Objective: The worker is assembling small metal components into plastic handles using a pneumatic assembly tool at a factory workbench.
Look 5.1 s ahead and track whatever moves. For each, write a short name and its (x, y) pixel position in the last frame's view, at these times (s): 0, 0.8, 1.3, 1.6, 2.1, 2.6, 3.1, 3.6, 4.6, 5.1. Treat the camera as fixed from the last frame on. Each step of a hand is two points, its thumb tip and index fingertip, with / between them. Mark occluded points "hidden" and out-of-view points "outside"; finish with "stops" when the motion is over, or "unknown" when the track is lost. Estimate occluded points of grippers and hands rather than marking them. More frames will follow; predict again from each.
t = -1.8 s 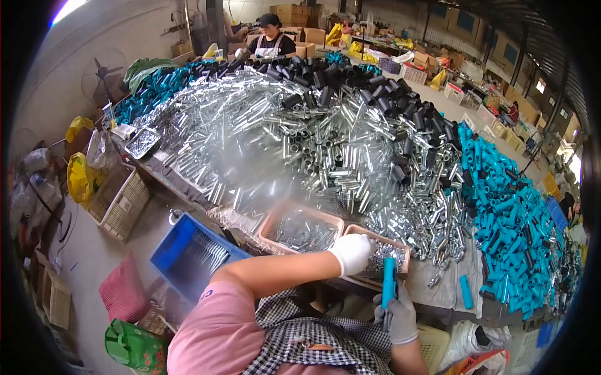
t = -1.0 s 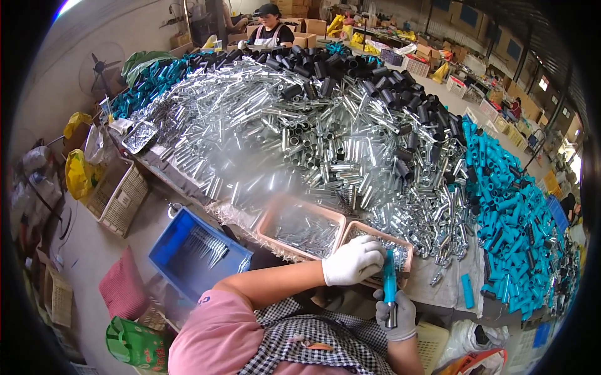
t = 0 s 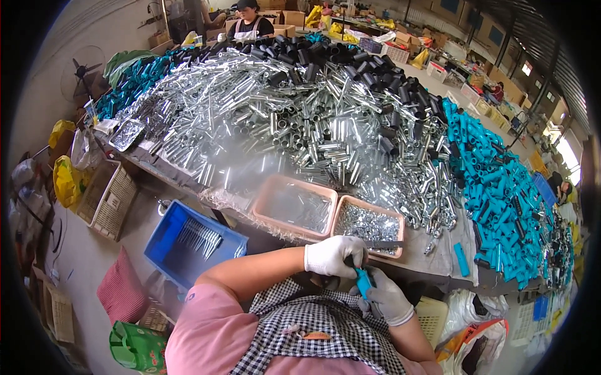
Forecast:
metal socket wrench shaft with teal sleeve: (364, 284) (357, 294) (364, 267) (392, 243) (396, 218) (394, 217) (402, 224) (406, 229) stops
black grip sleeve: hidden hidden hidden hidden (386, 149) (386, 151) (349, 219) stops
left hand: (353, 276)/(356, 267) (335, 299)/(340, 283) (353, 261)/(355, 231) (339, 220)/(339, 201) (376, 143)/(378, 128) (373, 152)/(378, 137) (344, 218)/(343, 206) stops
right hand: (365, 289)/(360, 270) (356, 310)/(363, 281) (370, 277)/(361, 261) (402, 249)/(387, 244) (402, 224)/(394, 216) (403, 223)/(393, 216) (415, 226)/(394, 231) (416, 237)/(398, 235) (413, 240)/(391, 243) (414, 242)/(392, 240)

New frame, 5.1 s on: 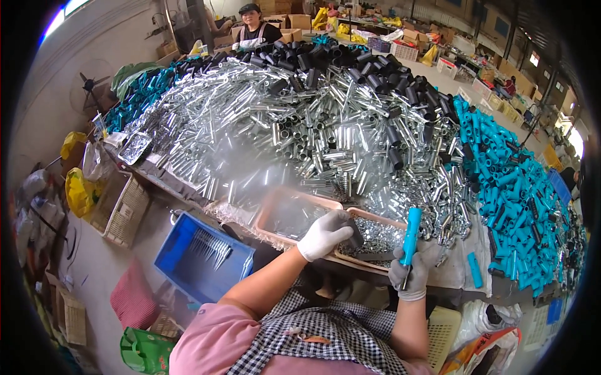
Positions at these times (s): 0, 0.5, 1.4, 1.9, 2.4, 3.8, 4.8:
metal socket wrench shaft with teal sleeve: (410, 244) (407, 247) (408, 246) (405, 246) (407, 244) (321, 291) (340, 273)
black grip sleeve: (354, 232) (350, 234) (352, 232) (349, 233) (351, 228) (323, 286) (338, 271)
left hand: (350, 231)/(349, 220) (347, 232)/(348, 223) (348, 231)/(349, 222) (344, 233)/(345, 221) (347, 226)/(348, 214) (334, 260)/(337, 264) (344, 288)/(342, 270)
right hand: (421, 256)/(398, 253) (419, 257)/(403, 246) (419, 256)/(403, 245) (417, 257)/(402, 244) (419, 256)/(401, 247) (339, 298)/(335, 293) (399, 210)/(395, 207)

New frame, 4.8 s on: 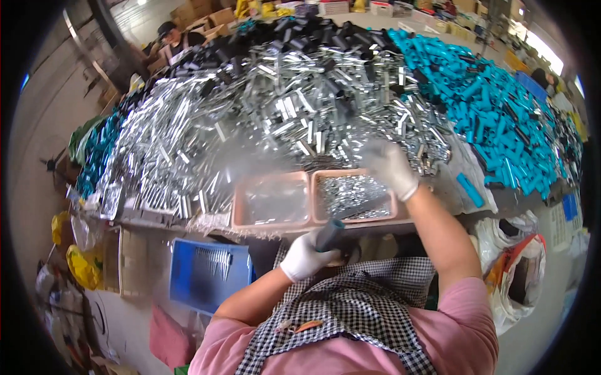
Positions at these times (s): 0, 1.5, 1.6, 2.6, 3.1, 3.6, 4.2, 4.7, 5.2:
metal socket wrench shaft with teal sleeve: (329, 239) (342, 259) (341, 258) (334, 270) (336, 275) (339, 281) (338, 253) (334, 264) (303, 205)
black grip sleeve: (326, 237) (353, 253) (352, 254) (346, 267) (343, 272) (348, 280) (343, 250) (344, 262) (315, 231)
teal plastic T-handle: hidden (487, 180) (489, 177) (376, 262) (384, 264) (390, 274) (380, 236) (373, 255) (333, 269)
left hand: (338, 253)/(329, 235) (351, 269)/(345, 253) (350, 268)/(343, 252) (328, 280)/(326, 270) (336, 269)/(335, 258) (343, 277)/(342, 267) (342, 263)/(340, 250) (338, 273)/(340, 254) (280, 196)/(297, 187)
right hand: (362, 156)/(358, 154) (489, 168)/(494, 161) (493, 163)/(497, 156) (370, 272)/(368, 267) (407, 232)/(401, 208) (412, 235)/(396, 218) (410, 216)/(404, 203) (367, 268)/(357, 234) (329, 287)/(329, 244)

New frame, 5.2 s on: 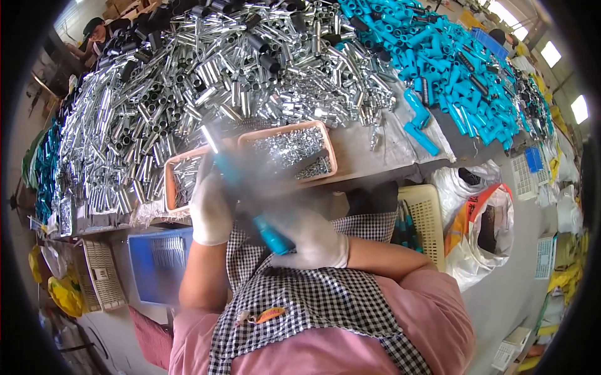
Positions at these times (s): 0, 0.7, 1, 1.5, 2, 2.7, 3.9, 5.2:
metal socket wrench shaft with teal sleeve: (229, 172) (279, 228) (289, 237) (295, 229) (300, 230) (298, 232) (295, 244) (247, 217)
black grip sleeve: (247, 200) hidden hidden hidden hidden hidden hidden (273, 220)
teal plastic T-handle: (274, 239) (237, 275) (237, 279) hidden hidden (222, 257) (213, 261) (314, 219)
left hand: (202, 167)/(223, 153) (289, 234)/(288, 228) (299, 243)/(302, 241) (305, 235)/(296, 225) (307, 240)/(302, 224) (305, 242)/(299, 227) (300, 258)/(291, 246) (234, 214)/(245, 208)
right hand: (275, 259)/(264, 212) (338, 183)/(328, 169) (322, 233)/(313, 229) (326, 224)/(315, 198) (332, 227)/(334, 218) (332, 228)/(336, 227) (317, 247)/(329, 240) (317, 242)/(295, 203)

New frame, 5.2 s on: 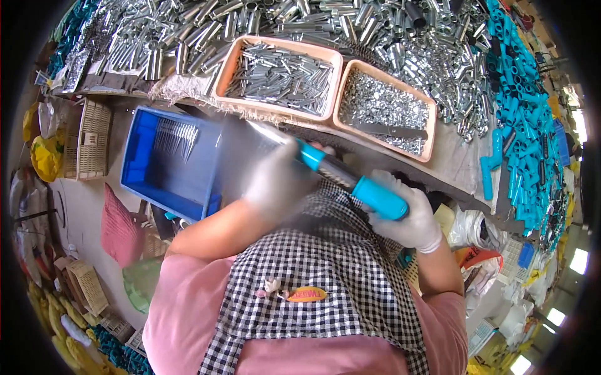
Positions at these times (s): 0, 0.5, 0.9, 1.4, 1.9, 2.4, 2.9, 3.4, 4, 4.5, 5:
metal socket wrench shaft with teal sleeve: (308, 155) (347, 178) hidden hidden hidden hidden hidden (351, 193) hidden hidden hidden
black grip sleeve: (338, 174) (357, 185) hidden hidden hidden hidden hidden (363, 214) hidden hidden hidden
teal plastic T-handle: (383, 200) (367, 196) (362, 190) hidden hidden hidden hidden (381, 237) (422, 247) hidden hidden
left hand: (292, 143)/(308, 143) (359, 183)/(364, 192) (356, 198)/(362, 189) (351, 154)/(358, 161) (339, 181)/(337, 177) (338, 194)/(339, 187) (348, 201)/(346, 191) (334, 161)/(340, 167) (360, 211)/(353, 208) (337, 215)/(340, 214) (351, 219)/(347, 215)
right hand: (371, 223)/(372, 171) (361, 197)/(358, 199) (358, 192)/(356, 197) (342, 156)/(344, 148) (325, 188)/(326, 182) (341, 182)/(340, 179) (338, 174)/(336, 172) (388, 247)/(394, 220) (418, 250)/(423, 245) (372, 240)/(383, 226) (389, 250)/(396, 237)

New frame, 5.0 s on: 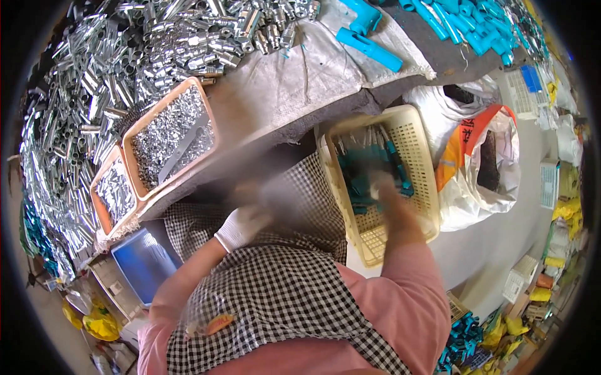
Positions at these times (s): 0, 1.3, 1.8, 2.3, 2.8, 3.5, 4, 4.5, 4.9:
thin metal shaft: hidden hidden hidden hidden (106, 125) (178, 190) (216, 206) (218, 173) (195, 220)
small metal swivel joint: hidden hidden hidden hidden hidden hidden hidden (188, 182) (172, 224)
left hand: (274, 217)/(275, 213) (119, 101)/(106, 96) (121, 45)/(120, 44) (120, 92)/(125, 80) (112, 130)/(106, 110) (177, 235)/(181, 215) (164, 59)/(161, 56) (116, 173)/(102, 159) (179, 243)/(167, 214)
right hand: (383, 191)/(382, 173) (247, 158)/(239, 157) (193, 154)/(186, 150) (191, 158)/(185, 152) (173, 160)/(156, 124) (197, 228)/(193, 204) (200, 227)/(202, 196) (226, 181)/(233, 168) (215, 222)/(206, 224)

